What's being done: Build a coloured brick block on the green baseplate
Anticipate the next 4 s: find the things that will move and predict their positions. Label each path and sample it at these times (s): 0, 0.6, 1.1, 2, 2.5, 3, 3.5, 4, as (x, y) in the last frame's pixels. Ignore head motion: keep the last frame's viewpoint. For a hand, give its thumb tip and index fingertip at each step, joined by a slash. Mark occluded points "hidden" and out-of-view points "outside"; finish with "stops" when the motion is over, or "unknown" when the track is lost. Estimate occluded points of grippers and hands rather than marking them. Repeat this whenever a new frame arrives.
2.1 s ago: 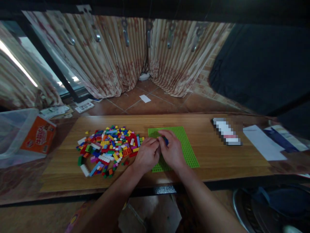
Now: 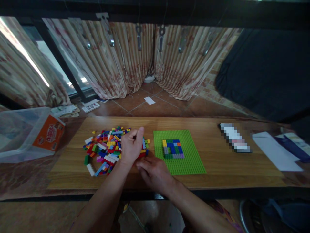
left hand: (142, 130)/(136, 143) (144, 132)/(137, 144) (147, 132)/(140, 144) (172, 154)/(172, 155) (172, 159)/(176, 152) stops
right hand: (140, 168)/(136, 170) (156, 151)/(152, 152) (183, 144)/(180, 142) (183, 144)/(179, 140) stops

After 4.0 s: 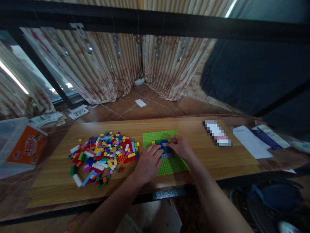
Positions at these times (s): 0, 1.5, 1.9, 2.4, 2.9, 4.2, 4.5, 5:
small orange brick: hidden hidden hidden hidden hidden (147, 143) (147, 144) (153, 143)
left hand: (162, 159)/(165, 153) (163, 160)/(165, 152) (162, 159)/(164, 152) (132, 138)/(135, 136) (98, 146)/(101, 142) (148, 145)/(147, 145) (148, 146)/(147, 145) (145, 145)/(146, 142)
right hand: (171, 146)/(169, 140) (168, 142)/(166, 141) (167, 142)/(167, 141) (167, 143)/(168, 142) (167, 143)/(167, 142) (145, 147)/(146, 144) (147, 147)/(146, 144) (153, 141)/(152, 140)

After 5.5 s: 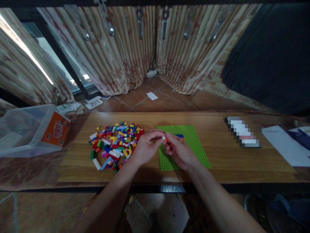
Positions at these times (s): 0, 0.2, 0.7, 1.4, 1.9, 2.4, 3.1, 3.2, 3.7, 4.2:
small white brick: (164, 138) (163, 138) (164, 137) (162, 136) (162, 141) (159, 140) hidden hidden hidden (150, 140)
left hand: (165, 140)/(167, 138) (164, 140)/(167, 138) (165, 140)/(167, 138) (165, 137)/(166, 136) (165, 138)/(165, 137) (162, 136)/(161, 135) (164, 139)/(163, 135) (164, 138)/(162, 137) (166, 142)/(162, 142) (152, 136)/(153, 133)

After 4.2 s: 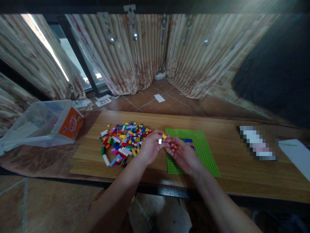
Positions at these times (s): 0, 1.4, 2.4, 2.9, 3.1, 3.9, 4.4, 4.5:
small red brick: hidden hidden hidden (153, 133) (177, 134) (180, 143) (181, 148) (181, 148)
left hand: (163, 137)/(163, 135) (100, 116)/(105, 117) (113, 115)/(115, 116) (123, 114)/(125, 116) (146, 121)/(148, 121) (177, 146)/(180, 146) stops
right hand: (174, 137)/(170, 140) (139, 139)/(134, 136) (149, 137)/(146, 135) (154, 135)/(151, 134) (178, 137)/(177, 135) (183, 149)/(176, 147) (184, 151)/(179, 144) (183, 150)/(179, 143)

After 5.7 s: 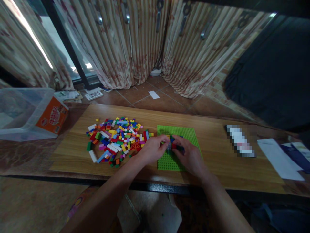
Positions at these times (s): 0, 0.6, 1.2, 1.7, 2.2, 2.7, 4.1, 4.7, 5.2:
left hand: (168, 144)/(170, 144) (167, 144)/(170, 145) (167, 145)/(170, 148) (166, 147)/(171, 148) (168, 151)/(174, 151) (168, 151)/(174, 152) (166, 149)/(173, 149) stops
right hand: (175, 149)/(172, 137) (174, 148)/(171, 136) (174, 148)/(170, 137) (179, 145)/(174, 138) (177, 147)/(177, 141) stops

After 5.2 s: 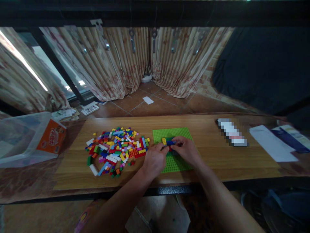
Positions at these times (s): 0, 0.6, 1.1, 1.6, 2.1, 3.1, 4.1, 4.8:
small yellow brick: (148, 139) (156, 140) (164, 140) (165, 145) hidden hidden hidden hidden
left hand: (164, 153)/(168, 150) (150, 140)/(152, 137) (165, 139)/(166, 140) (166, 144)/(165, 138) (163, 144)/(165, 141) (163, 145)/(167, 142) (164, 151)/(168, 150) (163, 153)/(169, 150)
right hand: (172, 146)/(171, 142) (174, 139)/(174, 139) (166, 143)/(164, 138) (167, 146)/(164, 146) (172, 144)/(170, 145) (171, 145)/(169, 145) (172, 143)/(170, 144) (173, 141)/(172, 142)

